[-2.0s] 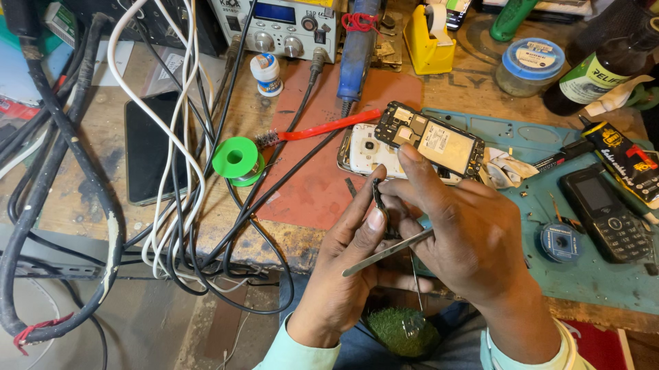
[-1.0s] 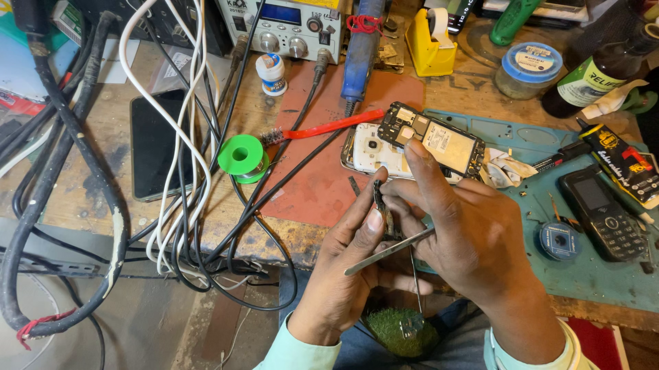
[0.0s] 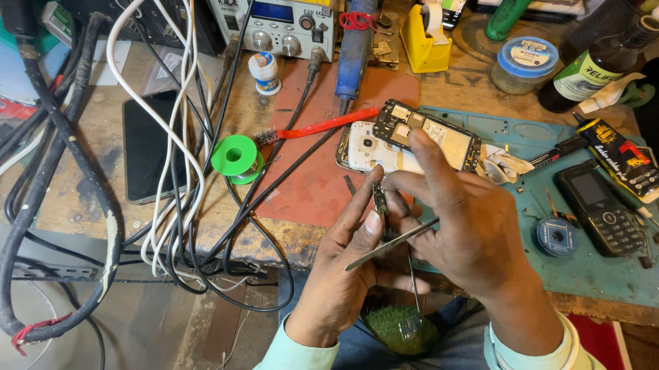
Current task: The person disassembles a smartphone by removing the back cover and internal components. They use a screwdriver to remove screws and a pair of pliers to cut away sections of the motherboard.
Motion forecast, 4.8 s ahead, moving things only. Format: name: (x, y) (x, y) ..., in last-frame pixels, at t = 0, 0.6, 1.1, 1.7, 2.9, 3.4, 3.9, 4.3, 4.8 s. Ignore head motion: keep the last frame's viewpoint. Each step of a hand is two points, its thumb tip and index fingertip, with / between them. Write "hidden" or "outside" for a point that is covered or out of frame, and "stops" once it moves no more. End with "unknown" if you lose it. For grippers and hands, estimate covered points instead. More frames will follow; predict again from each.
blue-green phone motherboard: (383, 210) (368, 210) (353, 204) (306, 184) (288, 202) (290, 202) (294, 202) (293, 199) (294, 205)
metal tweezers: (395, 243) (454, 142) (460, 142) (439, 160) (274, 131) (276, 120) hidden hidden hidden
opened smartphone housing stack: (414, 142) (414, 142) (415, 141) (402, 155) stops
red-handled brush: (318, 126) (318, 126) (318, 126) (318, 126) (280, 130) (286, 115) (486, 9) hidden hidden
left hand: (372, 214)/(377, 172) (337, 204)/(373, 179) (316, 204)/(359, 178) (272, 189)/(311, 153) (253, 211)/(278, 163) (255, 209)/(280, 162) (259, 210)/(284, 163) (256, 206)/(280, 158) (255, 213)/(278, 161)
right hand: (392, 201)/(426, 136) (460, 141)/(493, 48) (439, 169)/(462, 86) (417, 186)/(431, 106) (297, 137)/(295, 121) (297, 123)/(292, 110) (528, 25)/(543, 12) (591, 101)/(605, 92) (576, 145)/(590, 135)

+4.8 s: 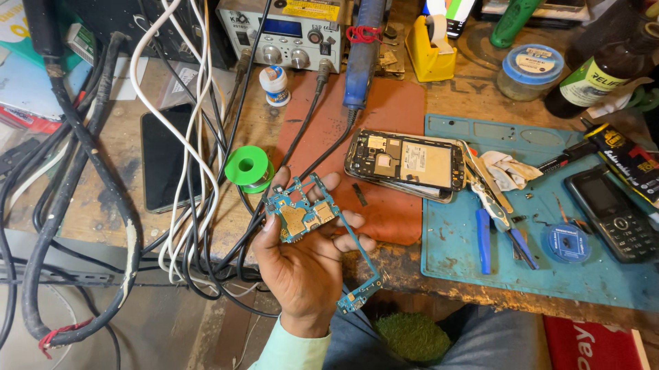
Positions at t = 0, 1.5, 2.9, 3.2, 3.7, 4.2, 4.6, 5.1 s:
blue-green phone motherboard: (304, 212) (306, 212) (354, 225) (354, 221) (279, 235) (263, 248) (267, 239) (210, 211)
metal tweezers: hidden (585, 187) (572, 200) stops
blue-handled cutting pliers: (496, 227) (496, 227) (496, 227) (496, 227) (524, 238) (518, 263) (487, 259) (512, 288)
small metal shield plate: hidden hidden (369, 225) (368, 220) (292, 230) (277, 249) (282, 239) (219, 202)
left hand: (266, 220)/(287, 169) (260, 213)/(304, 166) (294, 203)/(375, 176) (297, 201)/(373, 173) (218, 230)/(286, 183) (209, 244)/(270, 204) (212, 235)/(274, 202) (142, 213)/(206, 168)
right hand: (586, 149)/(600, 139) (576, 226)/(586, 198) (479, 275)/(497, 255) (492, 262)/(537, 242) (546, 271)/(565, 259) (577, 287)/(559, 275) (535, 335)/(463, 263) (516, 339)/(445, 275)

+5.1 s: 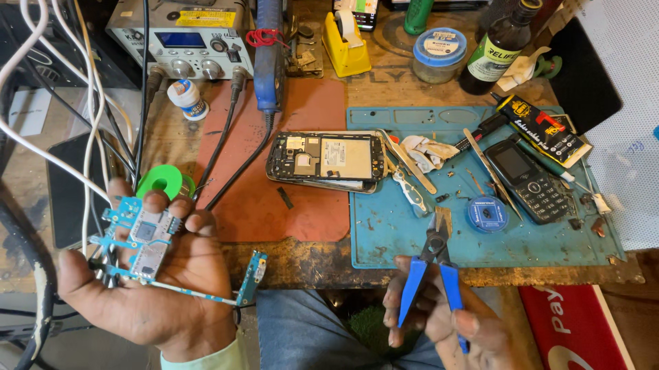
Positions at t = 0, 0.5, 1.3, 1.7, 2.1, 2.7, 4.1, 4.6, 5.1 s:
blue-green phone motherboard: (142, 239) (242, 214) (246, 216) (249, 220) (252, 220) (235, 213) (249, 224) (258, 221) (257, 217)
blue-handled cutting pliers: (435, 267) (382, 240) (318, 249) (324, 227) (319, 225) (376, 221) (312, 253) (318, 240) (313, 239)
small metal shield plate: (151, 228) (255, 208) (259, 209) (262, 214) (265, 215) (248, 205) (262, 215) (269, 214) (268, 211)
left hand: (60, 255)/(129, 195) (182, 207)/(244, 160) (185, 220)/(243, 166) (192, 229)/(248, 170) (194, 230)/(252, 172) (158, 219)/(232, 164) (183, 239)/(245, 176) (193, 233)/(262, 173) (196, 230)/(262, 172)
right hand: (465, 314)/(400, 263) (388, 257)/(377, 217) (311, 264)/(327, 220) (314, 243)/(333, 201) (309, 238)/(327, 197) (352, 240)/(369, 215) (303, 267)/(324, 219) (312, 257)/(322, 208) (312, 253)/(317, 208)

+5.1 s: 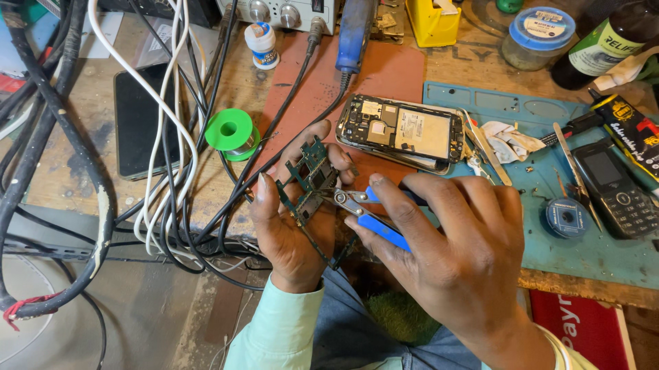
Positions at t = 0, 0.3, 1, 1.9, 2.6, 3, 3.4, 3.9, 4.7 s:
blue-green phone motherboard: (311, 180) (310, 179) (311, 181) (308, 181) (291, 202) stops
blue-handled cutting pliers: (375, 211) (373, 209) (373, 210) (376, 205) (349, 229) (348, 227) (347, 227) (348, 232) (367, 213)
small metal shield plate: (322, 176) (322, 175) (321, 177) (321, 175) (303, 190) (300, 188) (301, 189) (300, 194) (303, 188)
left hand: (253, 181)/(320, 135) (254, 181)/(320, 135) (256, 183)/(321, 133) (254, 180)/(319, 137) (261, 237)/(278, 172) (270, 239)/(277, 175) (276, 241)/(277, 175) (285, 244)/(283, 183) (251, 220)/(273, 162)
right hand: (362, 226)/(380, 180) (363, 224)/(380, 178) (357, 227)/(379, 181) (359, 227)/(385, 179) (328, 245)/(363, 197) (328, 245)/(362, 192) (326, 245)/(360, 193) (322, 249)/(356, 207) (338, 229)/(375, 186)

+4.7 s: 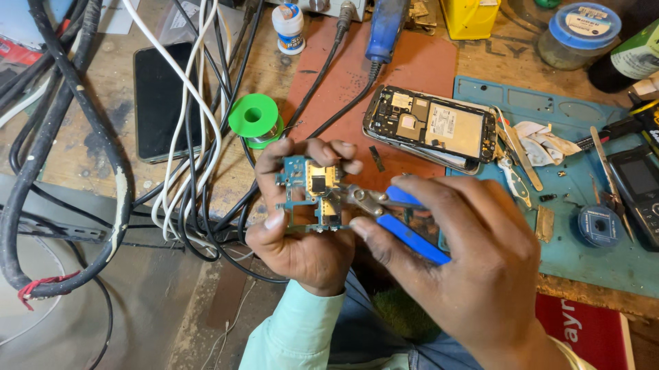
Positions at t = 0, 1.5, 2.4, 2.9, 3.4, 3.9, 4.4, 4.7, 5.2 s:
blue-green phone motherboard: (312, 193) (361, 190) (364, 197) (360, 190) (361, 190) (362, 190) (357, 184) stops
blue-handled cutting pliers: (391, 211) (439, 191) (441, 195) (434, 194) (431, 195) (431, 194) (419, 194) (429, 193) (433, 188)
small metal shield plate: (323, 181) (374, 193) (376, 198) (374, 192) (375, 192) (374, 192) stops
left hand: (270, 211)/(293, 152) (306, 158)/(387, 146) (320, 158)/(394, 154) (304, 150)/(377, 148) (310, 150)/(377, 149) (319, 148)/(381, 151) (309, 144)/(370, 145) (309, 142)/(376, 146) (306, 141)/(378, 148)
right hand: (360, 226)/(401, 183) (426, 217)/(435, 168) (429, 223)/(438, 178) (418, 211)/(435, 170) (413, 214)/(431, 169) (414, 212)/(429, 168) (397, 213)/(424, 172) (409, 208)/(425, 173) (415, 209)/(429, 167)

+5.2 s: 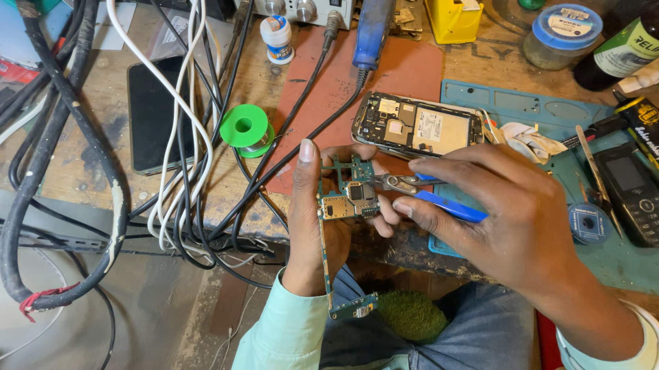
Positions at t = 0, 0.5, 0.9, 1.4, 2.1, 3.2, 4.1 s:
blue-green phone motherboard: (348, 190) (351, 191) (351, 191) (353, 193) (369, 181) (356, 178) (352, 175)
blue-handled cutting pliers: (424, 190) (422, 194) (419, 194) (422, 196) (439, 191) (526, 156) (501, 130)
small metal shield plate: (362, 194) (366, 197) (366, 195) (368, 198) (381, 188) (462, 143) (438, 126)
left hand: (298, 148)/(371, 152) (299, 146)/(374, 154) (303, 146)/(374, 153) (305, 148)/(379, 156) (358, 189)/(390, 149) (343, 190)/(371, 135) (336, 188)/(363, 133)
right hand: (407, 211)/(419, 170) (410, 215)/(419, 170) (403, 210)/(422, 171) (409, 211)/(414, 178) (423, 206)/(431, 172) (497, 153)/(507, 132) (470, 135)/(494, 118)

